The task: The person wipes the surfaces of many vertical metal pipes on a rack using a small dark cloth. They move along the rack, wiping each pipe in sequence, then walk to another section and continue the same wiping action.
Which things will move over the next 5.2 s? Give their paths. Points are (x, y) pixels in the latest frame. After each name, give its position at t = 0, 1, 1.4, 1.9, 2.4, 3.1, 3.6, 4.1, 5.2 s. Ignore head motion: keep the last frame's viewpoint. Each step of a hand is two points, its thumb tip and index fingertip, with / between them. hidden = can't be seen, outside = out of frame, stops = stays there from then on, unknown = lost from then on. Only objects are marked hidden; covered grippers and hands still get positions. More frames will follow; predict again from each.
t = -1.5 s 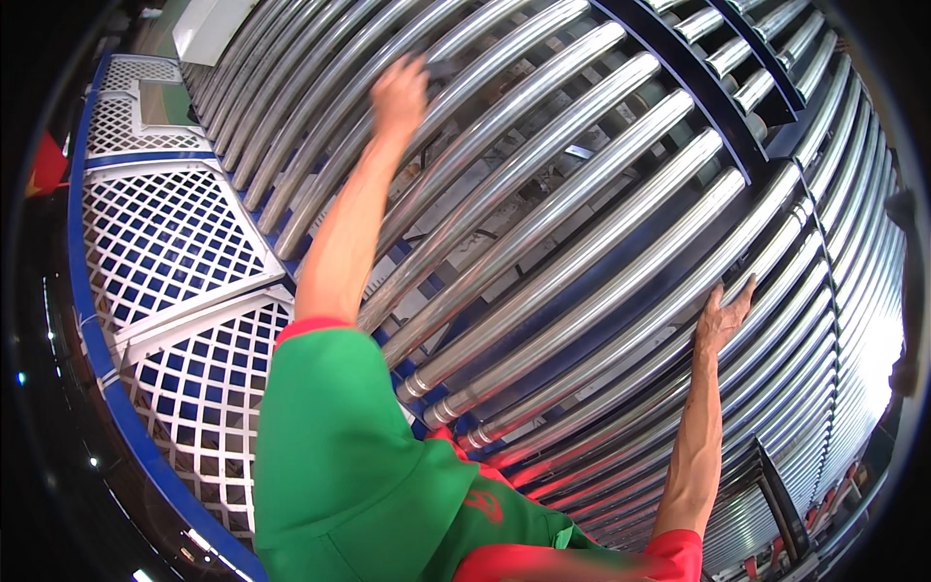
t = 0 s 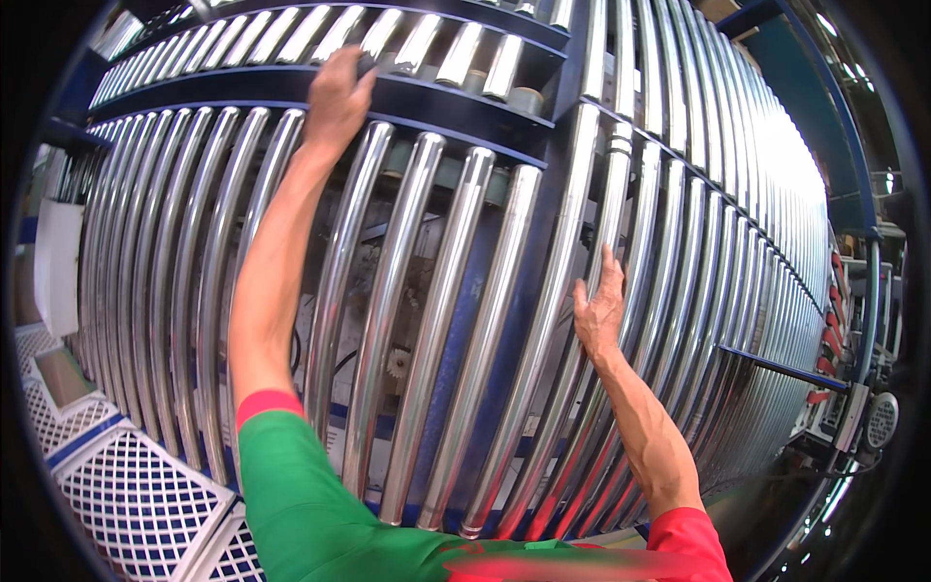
dark glove rag with red cuff: (364, 63) (460, 8) (518, 41) (523, 52) (503, 83) (507, 97) (433, 22) (412, 68) (332, 56)
left hand: (371, 71)/(363, 51) (470, 23)/(473, 7) (518, 56)/(520, 48) (509, 66)/(528, 58) (488, 94)/(500, 75) (492, 113)/(507, 106) (432, 33)/(438, 17) (395, 77)/(414, 59) (315, 45)/(307, 33)

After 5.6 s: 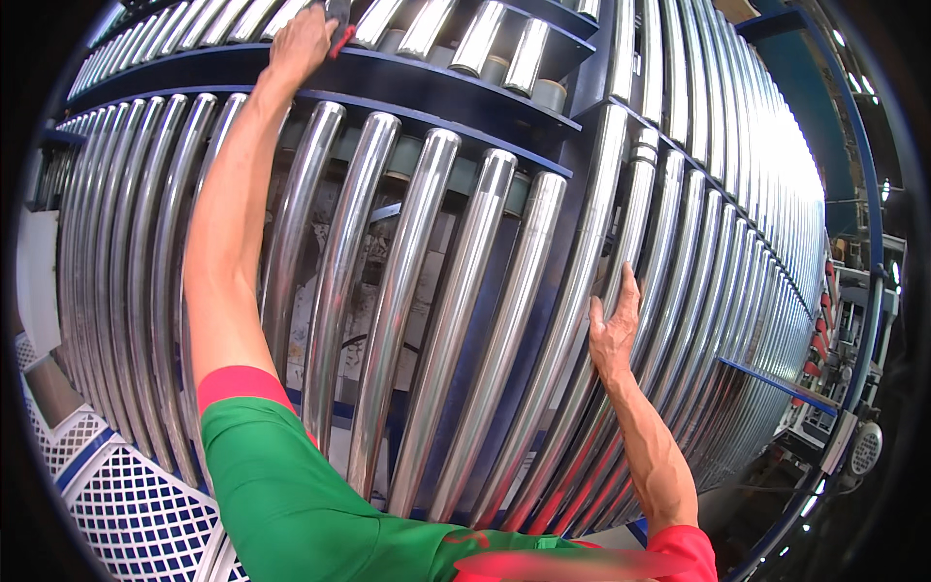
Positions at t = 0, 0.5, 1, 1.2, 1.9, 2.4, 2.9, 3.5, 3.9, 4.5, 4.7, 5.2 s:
dark glove rag with red cuff: (337, 20) (353, 8) (314, 9) (302, 19) (198, 97) (159, 128) (159, 406) (259, 347) (568, 492) outside outside outside
left hand: (330, 23)/(318, 13) (344, 8)/outside outside (297, 2)/(296, 3) (229, 89)/(223, 67) (166, 147)/(160, 129) (140, 388)/(142, 390) (239, 336)/(253, 336) (566, 489)/(557, 480) outside/(461, 581) outside outside
right hand: (599, 300)/(629, 263) (601, 302)/(629, 266) (605, 302)/(634, 266) (602, 301)/(631, 265) (605, 294)/(634, 259) (604, 294)/(634, 259) (590, 288)/(623, 254) (577, 262)/(609, 229) (571, 298)/(602, 267) outside outside outside

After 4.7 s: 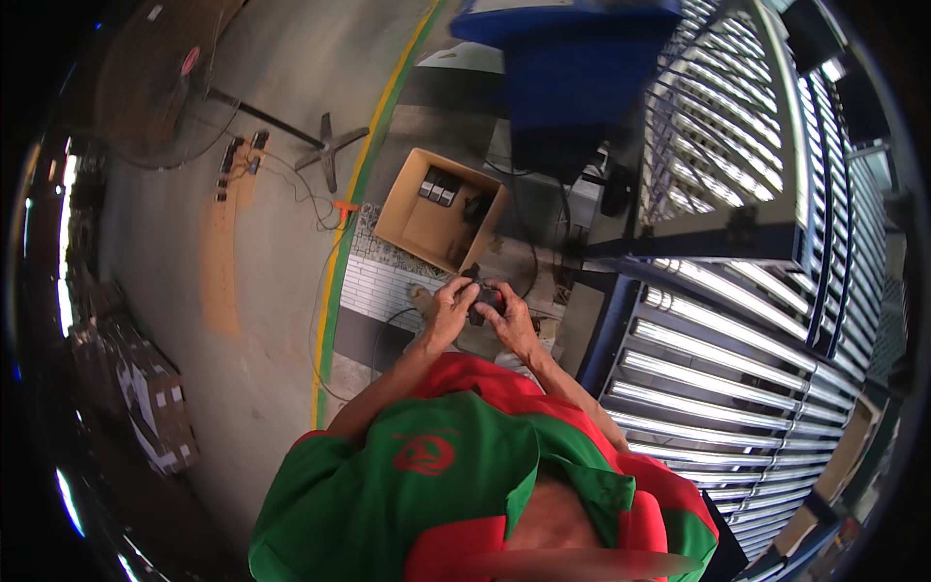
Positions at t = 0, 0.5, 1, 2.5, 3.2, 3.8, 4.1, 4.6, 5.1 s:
dark glove rag with red cuff: (483, 297) (423, 253) (348, 193) outside outside outside outside outside outside
left hand: (476, 286)/(477, 285) (320, 304)/(322, 296) (223, 301)/(254, 271) outside outside outside outside outside outside
right hand: (480, 307)/(489, 285) (428, 248)/(436, 247) (356, 178)/(357, 177) outside outside outside outside outside outside

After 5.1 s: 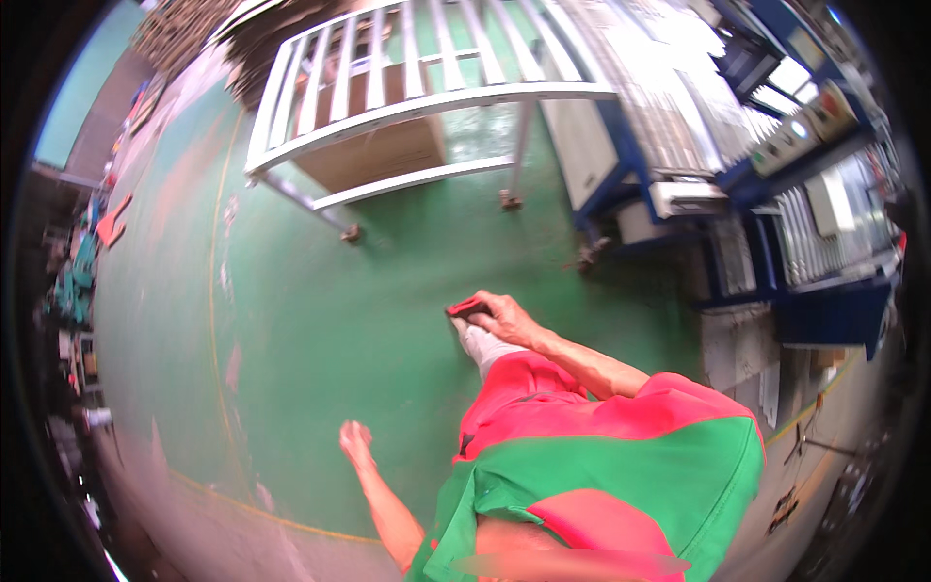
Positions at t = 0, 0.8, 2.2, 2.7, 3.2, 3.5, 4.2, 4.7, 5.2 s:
dark glove rag with red cuff: (467, 308) (243, 189) (258, 52) (321, 5) outside outside outside outside outside
left hand: (357, 424)/(351, 421) (303, 360)/(308, 364) (231, 126)/(233, 129) (296, 39)/(299, 41) (355, 20)/(356, 24) outside outside outside outside
right hand: (470, 318)/(464, 307) (245, 192)/(245, 187) (256, 53)/(261, 52) (321, 3)/(327, 4) outside outside outside outside outside

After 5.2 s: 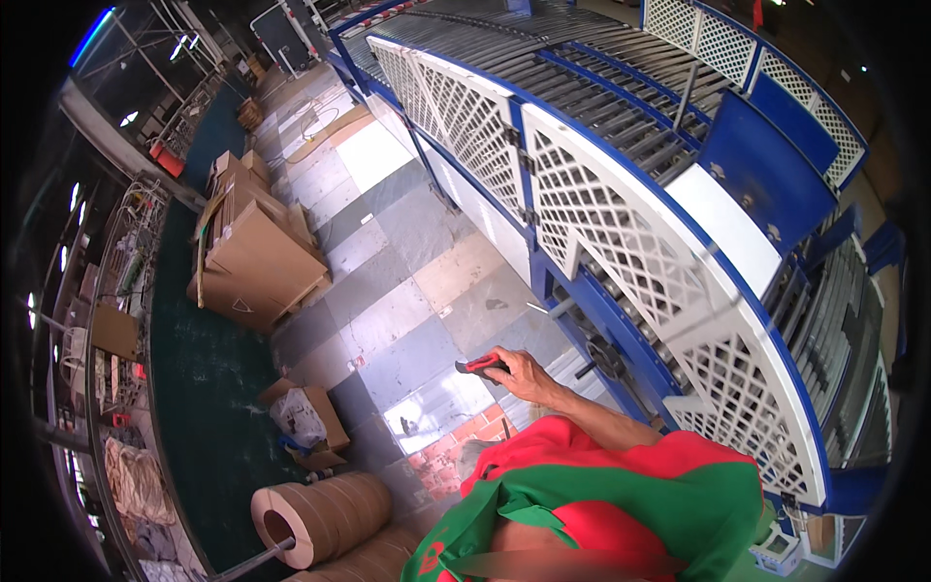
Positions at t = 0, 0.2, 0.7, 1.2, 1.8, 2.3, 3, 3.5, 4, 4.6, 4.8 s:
dark glove rag with red cuff: (482, 365) (444, 304) (369, 200) (306, 145) (317, 86) (374, 79) (453, 73) (450, 75) (448, 77) (513, 48) (527, 45)
left hand: (458, 490)/(457, 492) (445, 468)/(446, 472) (346, 246)/(342, 236) (301, 169)/(309, 169) (317, 110)/(328, 110) (372, 77)/(379, 77) (448, 80)/(454, 68) (519, 56)/(524, 53) (441, 81)/(451, 75) (509, 54)/(516, 47) (524, 51)/(529, 44)
right hand: (488, 374)/(491, 361) (447, 310)/(450, 299) (368, 200)/(376, 195) (295, 113)/(296, 110) (312, 64)/(312, 55) (367, 86)/(371, 81) (463, 75)/(473, 74) (474, 80)/(488, 82) stops

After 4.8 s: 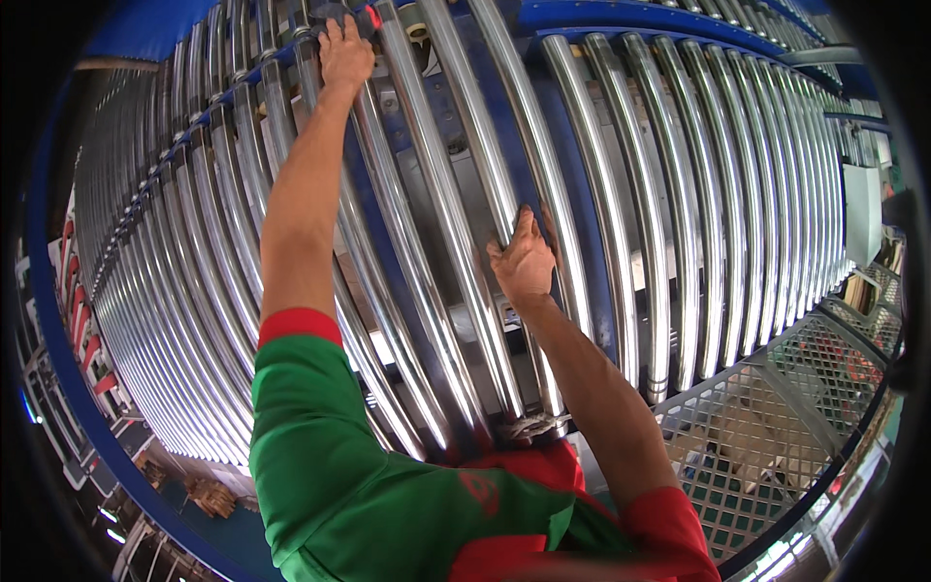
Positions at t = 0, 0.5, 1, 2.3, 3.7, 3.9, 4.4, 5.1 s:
dark glove rag with red cuff: (354, 25) (480, 316) (368, 23) (459, 34) (543, 352) (498, 243) (460, 66) (377, 264)
left hand: (366, 41)/(353, 16) (491, 340)/(489, 308) (404, 20)/outside (473, 53)/(464, 29) (551, 377)/(547, 348) (530, 275)/(509, 242) (480, 98)/(459, 68) (395, 282)/(380, 252)
right hand: (492, 244)/(526, 212) (489, 230)/(525, 206) (490, 225)/(525, 206) (493, 219)/(524, 201) (529, 185)/(554, 173) (527, 184)/(553, 172) (531, 189)/(560, 174) (544, 184)/(575, 169)

